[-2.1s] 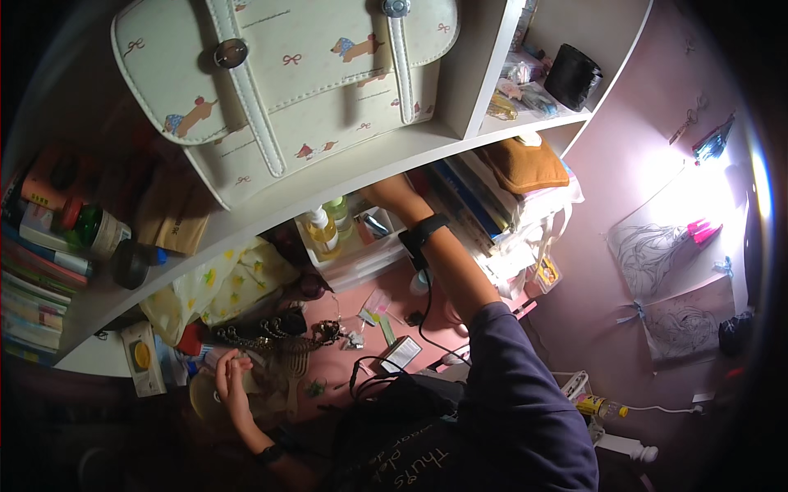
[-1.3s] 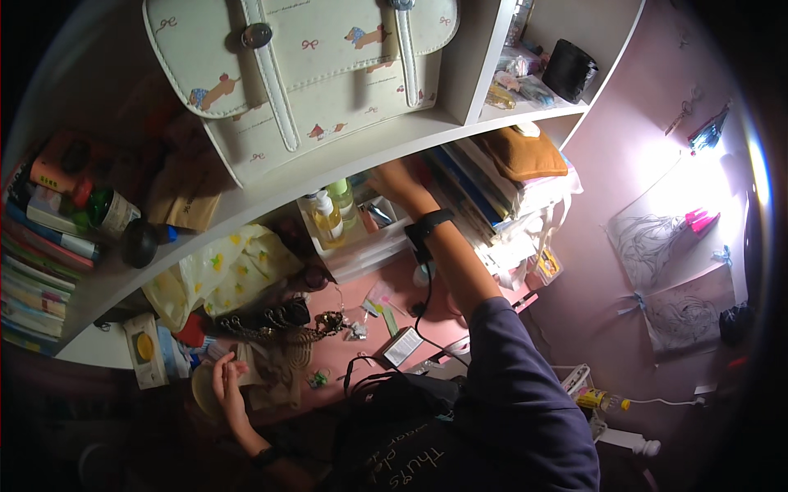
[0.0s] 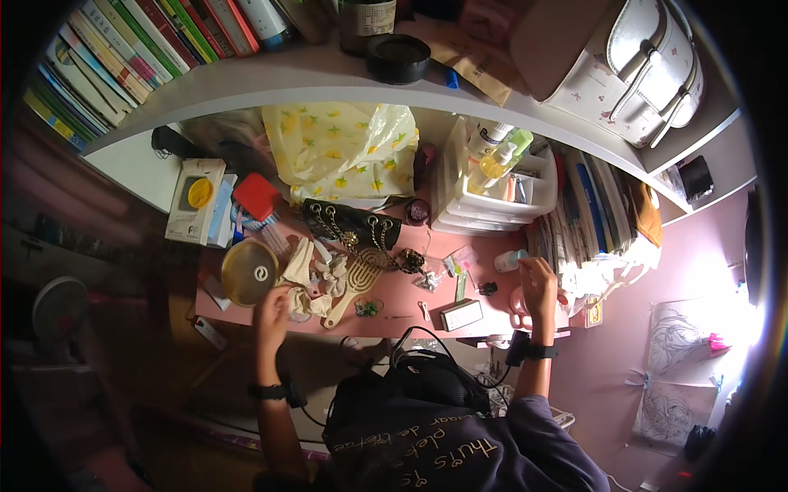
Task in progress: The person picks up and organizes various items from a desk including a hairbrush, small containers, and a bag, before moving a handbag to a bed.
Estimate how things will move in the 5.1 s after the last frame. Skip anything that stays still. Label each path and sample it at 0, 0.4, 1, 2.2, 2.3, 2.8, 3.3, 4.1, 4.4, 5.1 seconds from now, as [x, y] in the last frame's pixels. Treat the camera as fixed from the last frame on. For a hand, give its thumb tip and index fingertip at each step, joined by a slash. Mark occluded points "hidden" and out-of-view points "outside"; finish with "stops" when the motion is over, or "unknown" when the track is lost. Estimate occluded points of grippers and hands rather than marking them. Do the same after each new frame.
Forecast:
left hand: [289, 299]/[288, 291] [313, 267]/[312, 262] [382, 252]/[385, 243] [352, 230]/[350, 213] [339, 237]/[337, 222] [318, 250]/[316, 241] [311, 258]/[310, 252] [240, 317]/[240, 310] [236, 330]/[236, 325] [256, 313]/[257, 308]
right hand: [525, 267]/[524, 262] [543, 291]/[543, 286] [504, 285]/[505, 275] [536, 159]/[541, 152] [535, 159]/[539, 152] [539, 164]/[545, 158] [545, 217]/[549, 204] [455, 280]/[464, 273] [442, 277]/[458, 269] [463, 265]/[474, 260]

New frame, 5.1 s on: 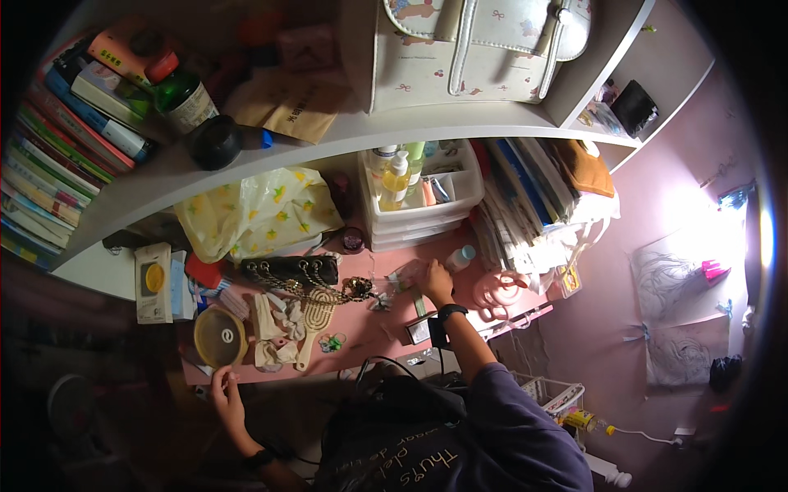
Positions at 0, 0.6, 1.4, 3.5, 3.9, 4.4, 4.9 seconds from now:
small clear packet with pink contents: [410, 274] [413, 257] [425, 187] [376, 192] [376, 197] hidden hidden
left hand: [230, 373]/[230, 368] [230, 367]/[230, 363] [233, 360]/[235, 356] [374, 207]/[371, 200] [376, 218]/[374, 210] [225, 276]/[227, 268] [168, 395]/[168, 386]
right hand: [419, 275]/[430, 265] [417, 256]/[423, 256] [432, 190]/[437, 183] [382, 216]/[383, 200] [387, 225]/[386, 212] [442, 247]/[443, 241] [453, 271]/[454, 268]

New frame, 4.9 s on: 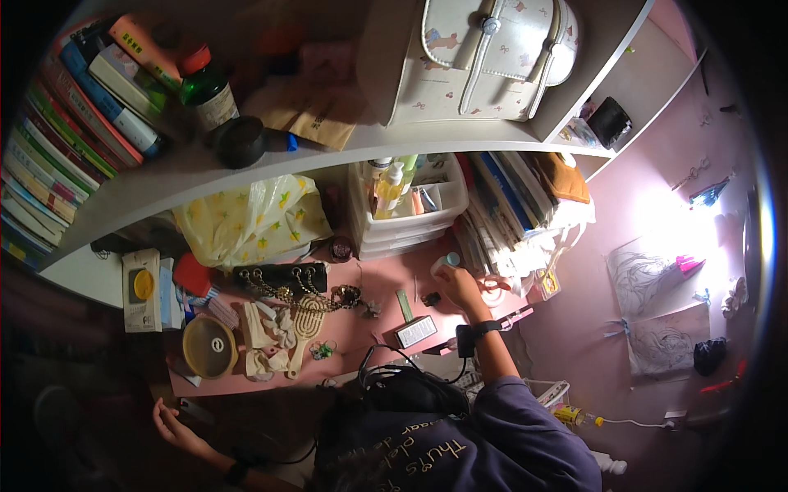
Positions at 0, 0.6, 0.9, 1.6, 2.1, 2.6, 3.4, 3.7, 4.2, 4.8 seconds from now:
flat green strip: [404, 305] [402, 301] [397, 294] [447, 195] [419, 198] [405, 195] hidden hidden hidden hidden
left hand: [159, 406]/[159, 397] [163, 410]/[161, 400] [165, 408]/[164, 398] [171, 378]/[173, 372] [175, 380]/[177, 374] [180, 383]/[182, 376] [182, 388]/[183, 382] [184, 367]/[187, 361] [240, 324]/[244, 321] [237, 342]/[241, 338]
right hand: [438, 278]/[439, 275] [399, 314]/[408, 297] [391, 297]/[405, 299] [456, 196]/[455, 194] [424, 206]/[423, 198] [419, 203]/[426, 194] [378, 189]/[380, 177] [381, 193]/[386, 173] [420, 284]/[425, 278] [410, 288]/[414, 284]

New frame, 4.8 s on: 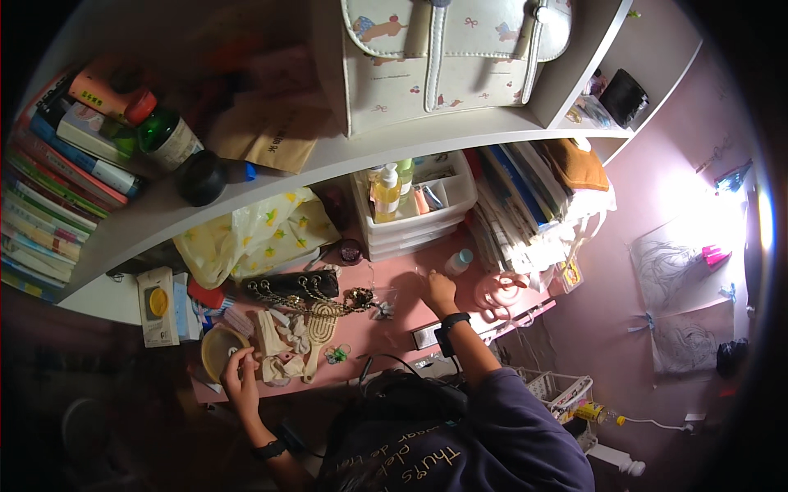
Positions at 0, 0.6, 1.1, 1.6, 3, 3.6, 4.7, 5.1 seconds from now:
thin metal tool: [422, 273] [405, 276] [386, 244] [365, 211] hidden hidden hidden hidden
small black hair claw clip: [447, 297] [447, 297] [447, 297] [447, 297] [447, 297] [448, 288] [377, 263] [389, 269]
left hand: [247, 353]/[252, 348] [392, 291]/[387, 247] [352, 235]/[357, 227] [347, 209]/[345, 205] [229, 406]/[229, 402] [218, 394]/[219, 390] [378, 266]/[379, 245] [381, 278]/[375, 258]
right hand: [425, 285]/[429, 280] [419, 283]/[421, 275] [520, 269]/[522, 257] [561, 274]/[563, 272] [444, 288]/[450, 279] [442, 287]/[445, 283] [381, 270]/[380, 244] [398, 280]/[399, 251]

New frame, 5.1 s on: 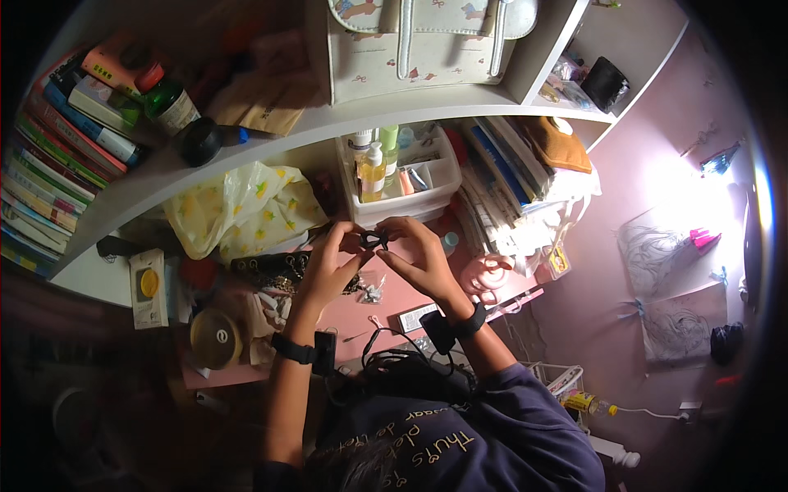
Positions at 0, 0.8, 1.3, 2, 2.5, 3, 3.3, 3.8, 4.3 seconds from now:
small black hair claw clip: [373, 240] [458, 189] [437, 182] [441, 176] [441, 176] [441, 176] [441, 176] [441, 176] hidden
black flower hair clip: [347, 281] [347, 281] [347, 281] [347, 281] [349, 282] [347, 279] [363, 271] [392, 237] [444, 177]
left hand: [367, 254]/[361, 233] [185, 351]/[184, 343] [200, 356]/[200, 350] [304, 311]/[305, 306] [348, 295]/[342, 283] [346, 293]/[339, 276] [355, 281]/[357, 273] [388, 248]/[389, 233] [285, 253]/[289, 244]
right hand: [383, 253]/[384, 225] [463, 202]/[468, 182] [437, 179]/[442, 175] [368, 291]/[365, 285] [368, 292]/[354, 279] [359, 284]/[351, 270] [369, 283]/[357, 258] [402, 245]/[403, 217] [446, 180]/[455, 170]

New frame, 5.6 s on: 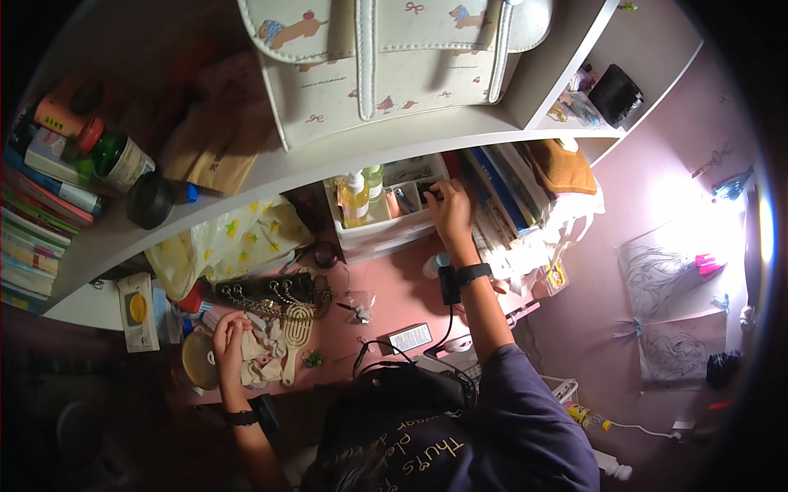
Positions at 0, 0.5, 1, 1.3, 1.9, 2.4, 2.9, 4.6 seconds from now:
clear zip bag of small accessories: [359, 310] [359, 310] [350, 300] [338, 309] [333, 286] [350, 279] [386, 279] hidden
left hand: [236, 319]/[243, 315] [222, 353]/[228, 347] [229, 367]/[233, 359] [286, 338]/[280, 318] [316, 298]/[317, 297] [343, 297]/[341, 277] [364, 277]/[369, 267] [232, 335]/[237, 329]
right hand: [430, 194]/[436, 189] [381, 275]/[376, 264] [356, 302]/[356, 295] [341, 300]/[343, 302] [356, 291]/[347, 286] [364, 281]/[361, 281] [404, 267]/[394, 256] [428, 171]/[431, 170]

